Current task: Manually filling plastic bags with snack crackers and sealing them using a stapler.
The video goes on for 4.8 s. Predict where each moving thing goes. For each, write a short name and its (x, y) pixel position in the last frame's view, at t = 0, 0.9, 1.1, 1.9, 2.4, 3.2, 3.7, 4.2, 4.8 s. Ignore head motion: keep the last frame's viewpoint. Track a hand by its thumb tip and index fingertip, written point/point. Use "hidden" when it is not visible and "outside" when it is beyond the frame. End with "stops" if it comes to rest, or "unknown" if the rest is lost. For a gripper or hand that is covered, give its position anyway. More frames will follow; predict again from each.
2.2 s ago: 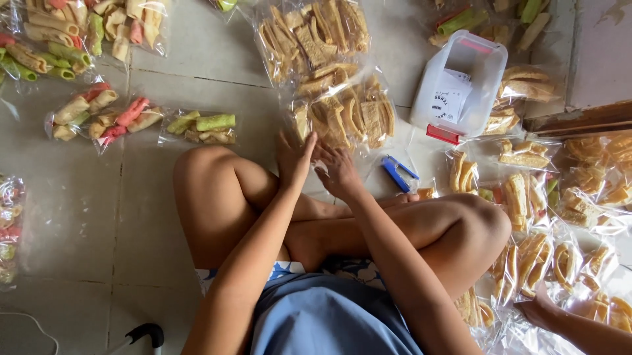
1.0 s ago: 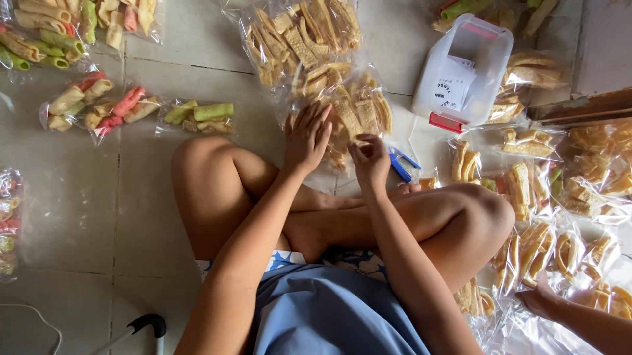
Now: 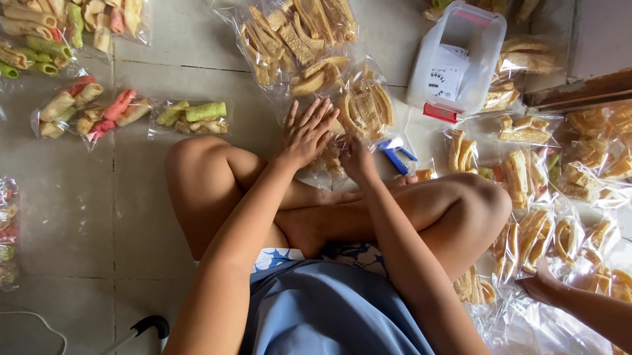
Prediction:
large clear bag of cracker packets: (321, 81) (318, 76) (319, 77) (312, 73) (311, 75) (304, 77) (299, 71) (305, 71) (326, 71)
left hand: (332, 132)/(339, 110) (337, 145)/(349, 127) (338, 140)/(351, 122) (339, 150)/(348, 128) (340, 153)/(349, 129) (300, 112)/(282, 96) (321, 123)/(275, 120) (314, 137)/(277, 126) (318, 126)/(284, 121)
right hand: (341, 151)/(344, 147) (366, 141)/(374, 138) (351, 156)/(353, 161) (368, 141)/(376, 137) (373, 128)/(381, 127) (363, 148)/(367, 142) (325, 150)/(332, 124) (468, 93)/(476, 85) (429, 96)/(439, 66)

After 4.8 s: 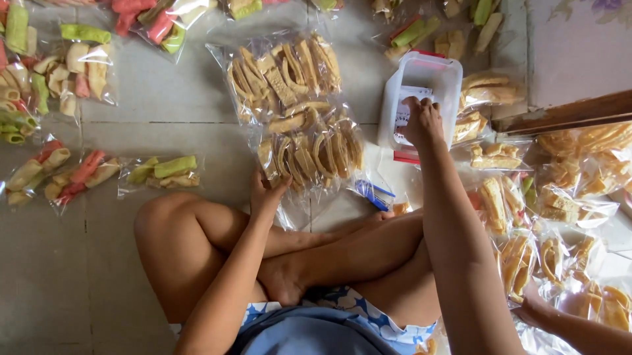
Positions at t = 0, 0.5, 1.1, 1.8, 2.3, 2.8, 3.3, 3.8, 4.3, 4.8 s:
large clear bag of cracker packets: (296, 118) (292, 114) (292, 121) (290, 119) (293, 121) (298, 131) (272, 203) (272, 227) (339, 313) (330, 313)
white printed paper label: (409, 114) (366, 182) (321, 206) (315, 179) (317, 182) (317, 182) (296, 252) (296, 237) hidden hidden
left hand: (293, 174)/(260, 168) (311, 201)/(306, 166) (313, 193)/(311, 171) (282, 181)/(267, 160) (312, 236)/(268, 190) (261, 230)/(264, 201) (220, 309)/(200, 269) (195, 321)/(176, 276) outside/(209, 313) outside/(150, 300)
right hand: (400, 131)/(406, 102) (389, 159)/(377, 164) (335, 191)/(336, 191) (328, 190)/(344, 180) (367, 203)/(387, 182) (397, 206)/(401, 204) (316, 313)/(338, 305) (377, 281)/(377, 276) (487, 316)/(479, 311) (488, 354)/(485, 341)

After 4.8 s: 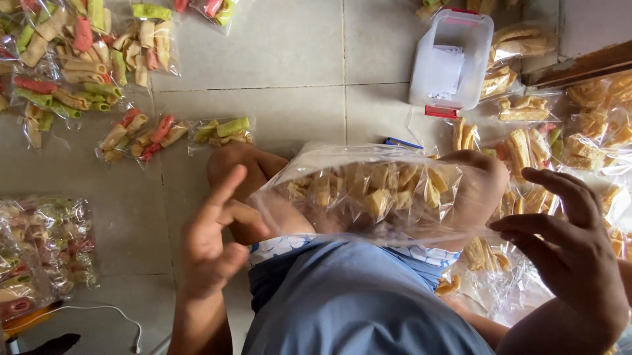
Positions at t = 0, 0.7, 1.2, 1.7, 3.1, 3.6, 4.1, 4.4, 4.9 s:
large clear bag of cracker packets: (373, 192) (364, 175) (345, 172) (348, 172) (338, 181) (365, 178) (362, 180) (356, 176) (358, 166)
thin clear adhesive backing strip: hidden hidden hidden hidden (339, 212) (465, 238) (558, 257) (604, 266) hidden
left hand: (245, 252)/(241, 172) (299, 184)/(299, 176) (308, 195)/(306, 188) (311, 197)/(308, 192) (301, 214)/(302, 208) (256, 203)/(270, 197) (236, 204)/(249, 191) (251, 211)/(240, 162) (253, 192)/(261, 154)
right hand: (506, 238)/(504, 229) (438, 193)/(435, 168) (323, 180)/(315, 171) (315, 192)/(321, 184) (356, 215)/(362, 206) unknown

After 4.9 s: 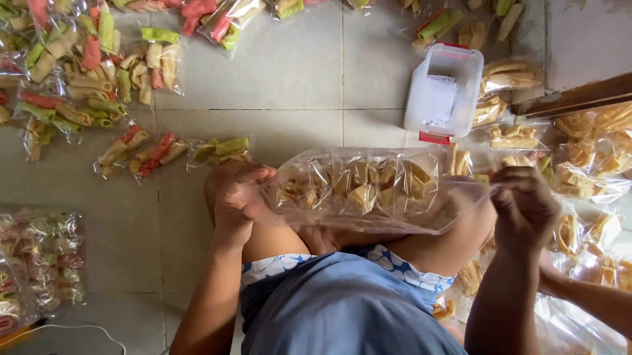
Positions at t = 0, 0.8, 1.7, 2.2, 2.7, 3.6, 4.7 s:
large clear bag of cracker packets: (360, 187) (363, 192) (359, 194) (360, 196) (354, 198) (337, 203) (337, 207)
white printed paper label: hidden hidden hidden hidden hidden (356, 199) (358, 234)
left hand: (258, 211)/(266, 174) (267, 209)/(271, 196) (264, 214)/(273, 196) (258, 211)/(266, 196) (236, 211)/(253, 201) (253, 222)/(258, 225) (260, 256)/(257, 266)
right hand: (499, 190)/(503, 184) (465, 196)/(466, 168) (459, 208)/(451, 194) (467, 209)/(460, 198) (476, 202)/(469, 203) (454, 215)/(442, 224) (400, 260)/(402, 269)

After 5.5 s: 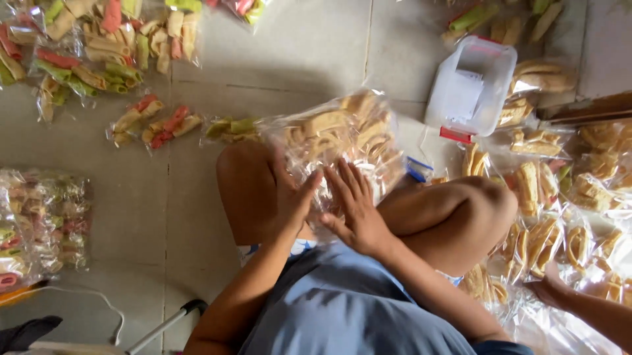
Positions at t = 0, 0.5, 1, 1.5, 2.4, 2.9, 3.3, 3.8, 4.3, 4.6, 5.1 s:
large clear bag of cracker packets: (338, 153) (383, 175) (374, 179) (378, 186) (382, 186) (390, 186) (388, 190) (385, 189) (389, 181) stops
left hand: (321, 182)/(281, 149) (392, 231)/(373, 171) (387, 226)/(367, 171) (394, 242)/(385, 189) (398, 249)/(389, 200) (404, 253)/(386, 199) (393, 210)/(401, 188) (408, 221)/(403, 185) (390, 212)/(395, 187) (392, 207)/(399, 188) (395, 211)/(398, 182)
right hand: (322, 215)/(330, 166) (406, 193)/(402, 164) (403, 186)/(400, 154) (406, 201)/(413, 195) (417, 203)/(418, 200) (511, 196)/(513, 199) (405, 216)/(417, 199) (410, 205)/(405, 190) (427, 196)/(435, 190) (398, 211)/(408, 197) (405, 205)/(399, 201)

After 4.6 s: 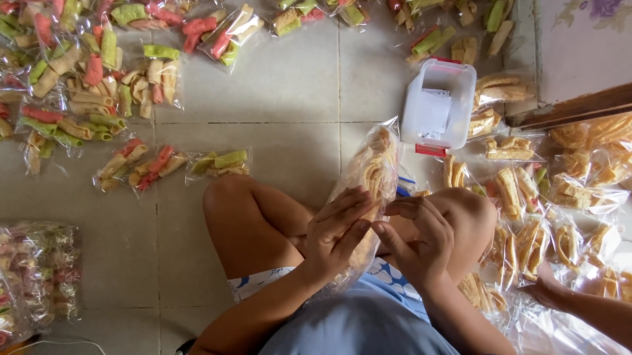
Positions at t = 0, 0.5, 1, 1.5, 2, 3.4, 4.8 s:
large clear bag of cracker packets: (363, 202) (363, 200) (366, 202) (361, 203) (364, 205) (377, 213) (371, 206)
left hand: (370, 221)/(375, 203) (373, 226)/(373, 198) (383, 218)/(376, 188) (372, 215)/(370, 188) (380, 219)/(375, 187) (401, 191)/(396, 181) (361, 187)/(362, 167)
right hand: (375, 226)/(385, 211) (381, 219)/(376, 215) (409, 179)/(400, 170) (390, 178)/(392, 171) (386, 212)/(382, 185) (416, 194)/(431, 168) (388, 201)/(410, 172)

